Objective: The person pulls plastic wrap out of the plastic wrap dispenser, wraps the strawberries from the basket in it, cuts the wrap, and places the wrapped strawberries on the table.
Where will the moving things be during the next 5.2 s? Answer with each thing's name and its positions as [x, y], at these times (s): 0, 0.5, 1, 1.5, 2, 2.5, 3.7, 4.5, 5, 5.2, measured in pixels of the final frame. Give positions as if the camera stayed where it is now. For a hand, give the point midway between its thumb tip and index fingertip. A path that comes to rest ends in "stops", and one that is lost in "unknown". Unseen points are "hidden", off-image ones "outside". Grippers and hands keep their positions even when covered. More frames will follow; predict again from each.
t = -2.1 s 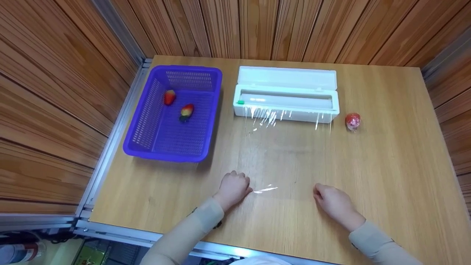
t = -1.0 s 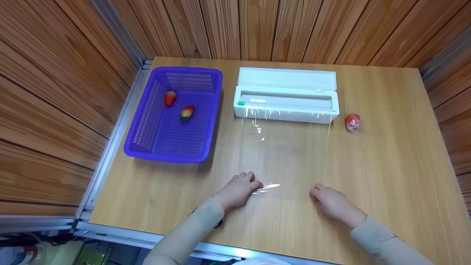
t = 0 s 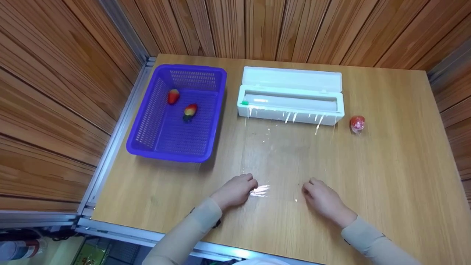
left hand: [257, 189] [250, 191] [212, 126] [197, 114] [198, 119] [196, 116] [202, 100] [200, 108] [211, 99] [228, 102]
right hand: [308, 194] [333, 159] [338, 109] stops

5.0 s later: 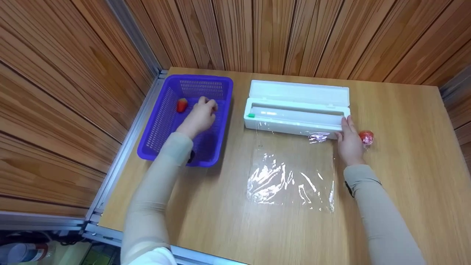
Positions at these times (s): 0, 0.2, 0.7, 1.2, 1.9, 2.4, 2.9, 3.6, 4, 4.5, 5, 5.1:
strawberry with green leaves: hidden hidden [285, 147] [292, 180] [289, 185] stops
left hand: [219, 113] [234, 117] [291, 150] [297, 180] [293, 187] [291, 188] [292, 188] [291, 194] [291, 189] [291, 189] [290, 186] [291, 184]

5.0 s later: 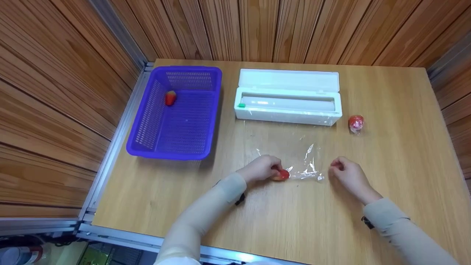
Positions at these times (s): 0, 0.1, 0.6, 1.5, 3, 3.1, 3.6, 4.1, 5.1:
strawberry with green leaves: [280, 174] [280, 174] [278, 172] [275, 170] [277, 163] [278, 163] [279, 161] [279, 157] [279, 151]
sheet of clear plastic wrap: [286, 152] [286, 153] [285, 150] [284, 148] [283, 146] [283, 146] [283, 146] [283, 144] [285, 141]
left hand: [283, 174] [284, 172] [283, 168] [257, 173] [275, 163] [276, 163] [278, 160] [277, 157] [280, 148]
right hand: [330, 169] [322, 169] [290, 175] [286, 173] [284, 163] [285, 162] [299, 165] [306, 164] [317, 152]

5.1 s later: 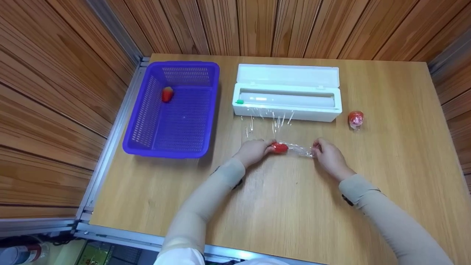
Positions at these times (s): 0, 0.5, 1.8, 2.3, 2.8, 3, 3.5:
strawberry with green leaves: [278, 148] [278, 145] [277, 143] [277, 138] [277, 136] [278, 136] [281, 133]
left hand: [279, 145] [280, 141] [265, 143] [250, 132] [250, 127] [273, 134] [282, 133]
right hand: [316, 148] [312, 142] [283, 143] [284, 136] [284, 133] [285, 133] [300, 138]

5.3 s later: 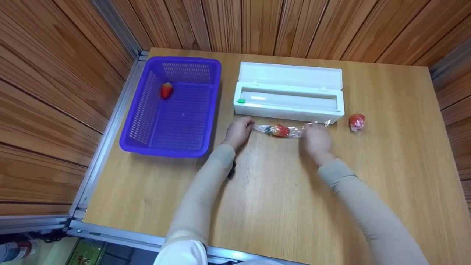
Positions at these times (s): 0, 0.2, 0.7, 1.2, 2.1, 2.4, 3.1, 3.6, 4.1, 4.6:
sheet of clear plastic wrap: [285, 130] [275, 130] [272, 128] [272, 127] [272, 126] [296, 131] stops
green slide cutter: [241, 101] [241, 101] [241, 101] [241, 101] [241, 101] [241, 101] [241, 101] [241, 100] [248, 101] [254, 102]
left hand: [257, 126] [256, 126] [253, 127] [242, 114] [251, 102] [250, 103] [248, 98] [248, 98] [251, 102] [250, 104]
right hand: [303, 132] [284, 133] [280, 132] [280, 132] [282, 131] [276, 116] [246, 102] [248, 102] [253, 102] [259, 104]

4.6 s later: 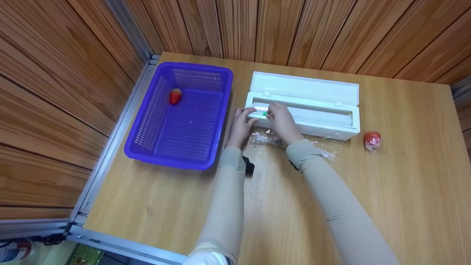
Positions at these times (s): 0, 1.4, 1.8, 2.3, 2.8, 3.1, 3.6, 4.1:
strawberry with green leaves: [287, 144] [287, 144] [287, 144] [287, 144] [285, 144] [284, 155] [283, 167] [282, 166]
sheet of clear plastic wrap: [277, 140] [277, 140] [277, 140] [277, 140] [302, 151] [301, 162] [312, 176] [310, 171]
green slide cutter: [265, 114] hidden hidden [356, 128] stops
left hand: [261, 115] [261, 116] [261, 115] [259, 115] [268, 142] [269, 154] [286, 171] [286, 165]
right hand: [271, 116] [350, 126] [353, 125] [308, 143] [293, 146] [292, 157] [291, 169] [294, 167]

